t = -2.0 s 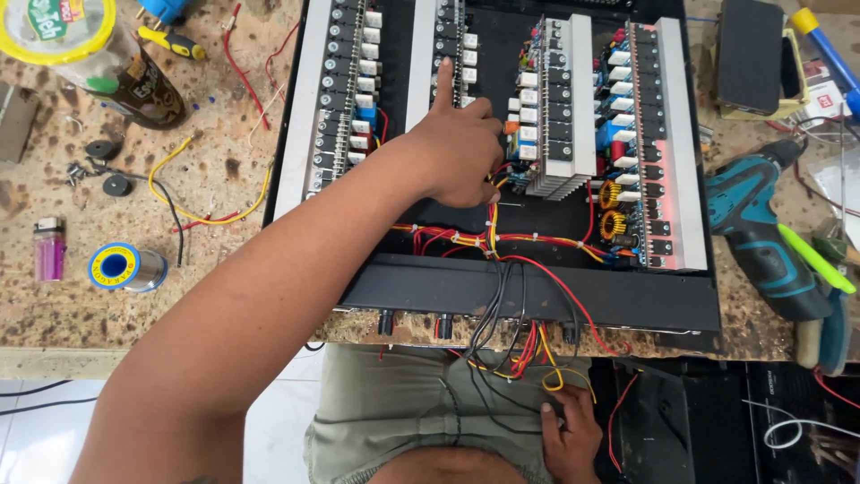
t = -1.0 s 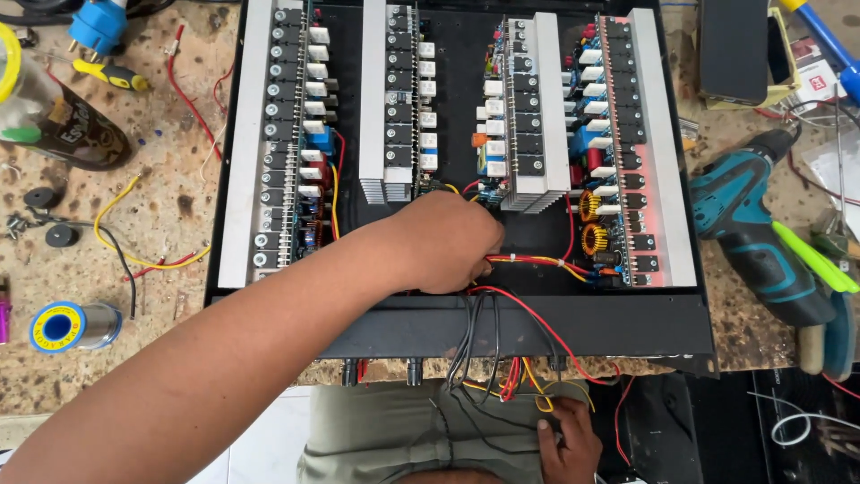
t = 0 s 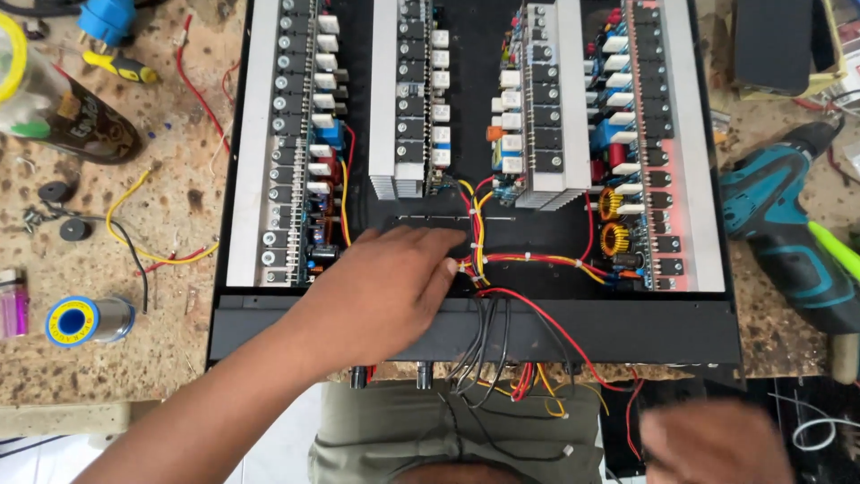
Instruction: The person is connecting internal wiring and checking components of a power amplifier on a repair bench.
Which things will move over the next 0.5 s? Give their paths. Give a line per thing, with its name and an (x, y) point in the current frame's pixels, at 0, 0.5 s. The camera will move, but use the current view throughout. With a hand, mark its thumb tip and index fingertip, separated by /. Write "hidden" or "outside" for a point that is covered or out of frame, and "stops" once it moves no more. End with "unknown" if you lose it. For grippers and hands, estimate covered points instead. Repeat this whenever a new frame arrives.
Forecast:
left hand: (452, 265)/(459, 245) (450, 270)/(456, 266)
right hand: (653, 449)/(641, 422) (499, 259)/(490, 247)

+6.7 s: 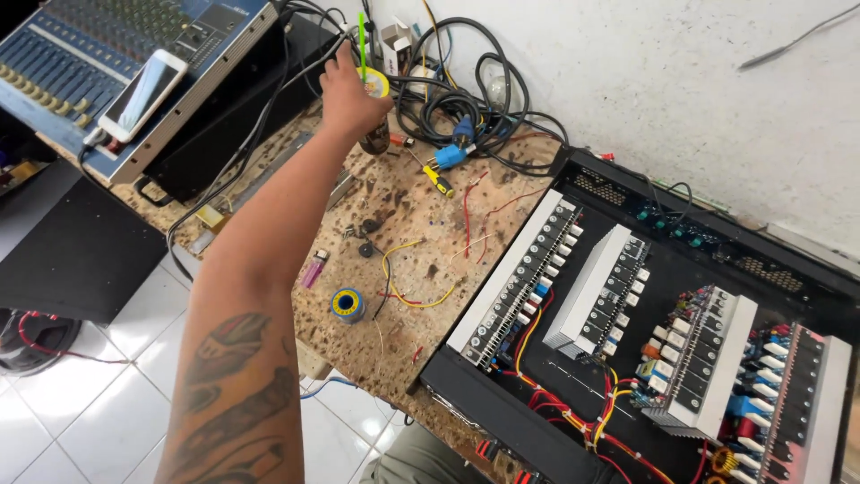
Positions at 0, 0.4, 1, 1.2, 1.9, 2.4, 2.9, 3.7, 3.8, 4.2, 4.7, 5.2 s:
open black power amplifier chassis: (645, 336) (645, 336) (645, 336) (640, 350) (618, 355) (610, 364) stops
plastic iced tea cup with yellow-rimmed lid: (374, 114) (374, 123) (443, 154) (443, 154) hidden hidden hidden hidden hidden hidden hidden hidden
left hand: (388, 98)/(346, 44) (395, 112)/(345, 61) (452, 337)/(450, 288) (433, 373)/(433, 327) (438, 380)/(435, 352) (436, 378)/(430, 352) (436, 378)/(433, 351) (378, 391)/(389, 378) (369, 398)/(383, 395) outside outside outside

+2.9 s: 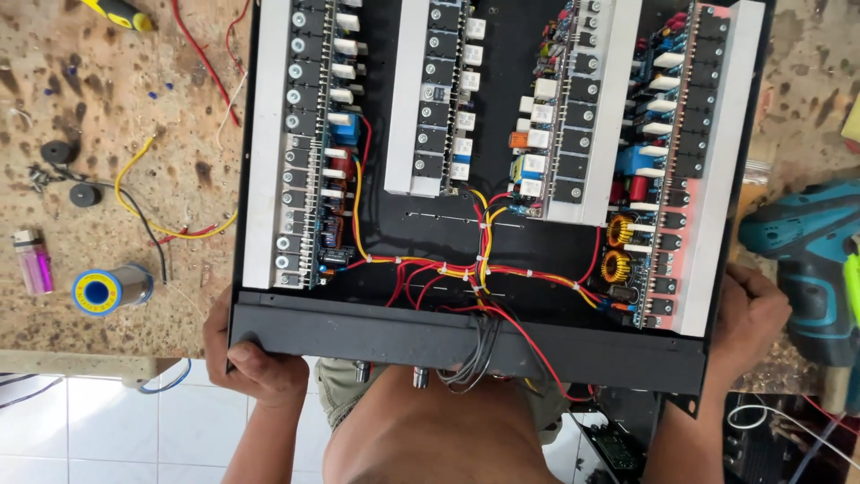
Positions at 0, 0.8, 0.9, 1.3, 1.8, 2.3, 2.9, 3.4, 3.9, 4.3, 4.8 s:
black cable with white connector: hidden hidden hidden hidden hidden (478, 384) (408, 424) outside outside outside outside
bunch of black cables: (477, 354) (477, 354) (477, 354) (477, 354) (467, 356) (495, 384) (569, 440) (556, 429) outside outside (605, 447)
left hand: (236, 345)/(240, 291) (136, 433)/(162, 391) (116, 462)/(138, 443) (469, 482)/(458, 454) (442, 410)/(419, 385) (475, 447)/(463, 430) (399, 448)/(413, 443) outside/(365, 460) outside outside outside
right hand: (724, 280)/(721, 262) (826, 401)/(761, 413) (773, 375)/(791, 359) (672, 483)/outside (534, 457)/(519, 432) (483, 425)/(478, 422) outside/(555, 475) outside/(545, 450) outside outside outside/(594, 464)

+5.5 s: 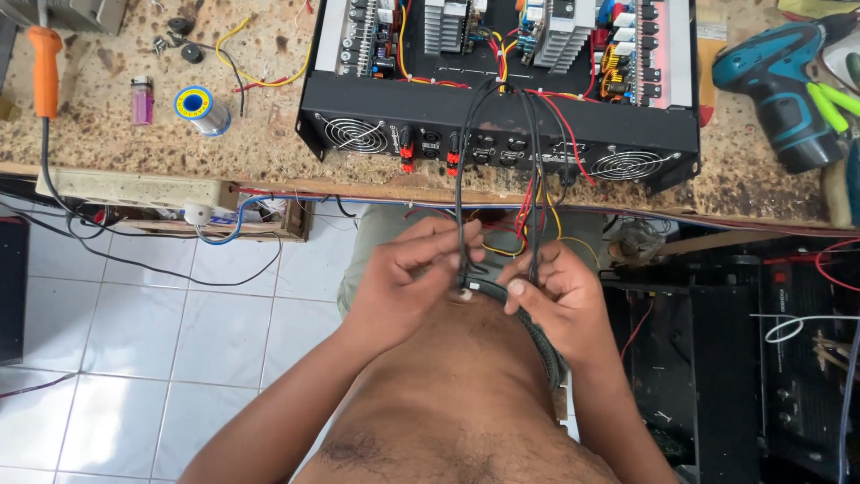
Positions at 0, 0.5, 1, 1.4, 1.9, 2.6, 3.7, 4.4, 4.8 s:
black cable with white connector: (461, 222) (457, 215) (358, 150) (363, 167) (387, 198) (389, 259) (415, 273) (422, 281) (429, 282)
bunch of black cables: (535, 215) (554, 203) (649, 189) (599, 200) (577, 172) stops
left hand: (459, 262)/(482, 227) (467, 240)/(479, 212) (359, 175)/(363, 143) (358, 188)/(366, 157) (377, 209)/(389, 178) (380, 248)/(392, 222) (408, 263)/(417, 243) (420, 270)/(429, 248) (427, 273)/(437, 250)
right hand: (514, 283)/(519, 266) (538, 262)/(547, 256) (635, 230)/(637, 217) (595, 236)/(605, 218) (501, 315)/(505, 244) (613, 289)/(611, 278) (634, 291)/(624, 275) (605, 271)/(602, 250) (597, 273)/(597, 246)

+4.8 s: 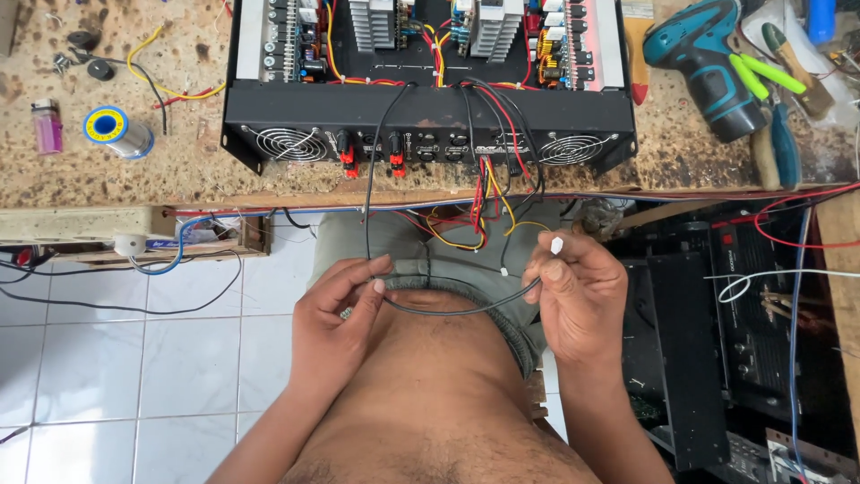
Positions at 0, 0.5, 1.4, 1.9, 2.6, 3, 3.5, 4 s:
black cable with white connector: (379, 290) (380, 291) (333, 284) (283, 277) (320, 291) (360, 281) (455, 250) (466, 252)
left hand: (376, 281)/(384, 256) (363, 300)/(396, 271) (345, 278)/(348, 258) (296, 270)/(301, 259) (330, 296)/(335, 279) (371, 311)/(372, 282) (431, 305)/(466, 279) (444, 314)/(474, 290)
right hand: (546, 262)/(544, 235) (559, 264)/(557, 253) (563, 269)/(548, 266) (475, 304)/(467, 305) (456, 302)/(446, 290) (449, 304)/(435, 303) (460, 266)/(456, 283) (446, 265)/(446, 271)

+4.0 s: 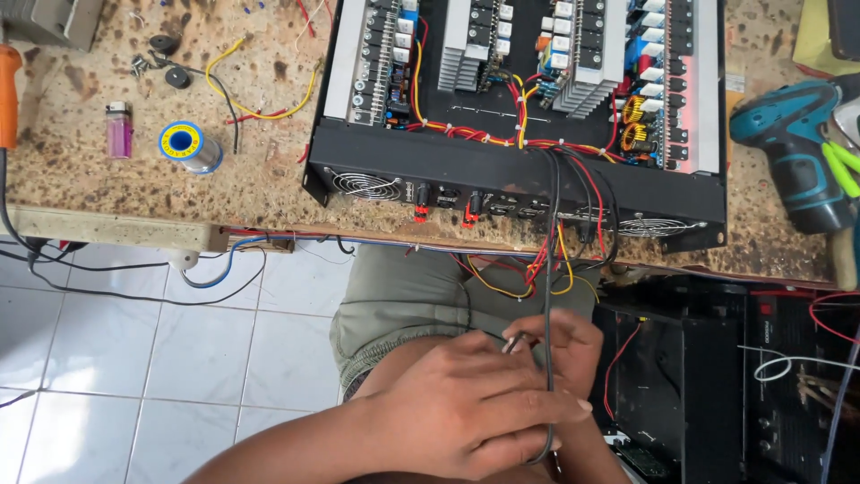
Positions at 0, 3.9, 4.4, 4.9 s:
black cable with white connector: (548, 336) (524, 90) (526, 117) (528, 66)
left hand: (546, 429)/(580, 407) (516, 138)/(478, 129) (514, 148)/(498, 164) (522, 151)/(498, 160)

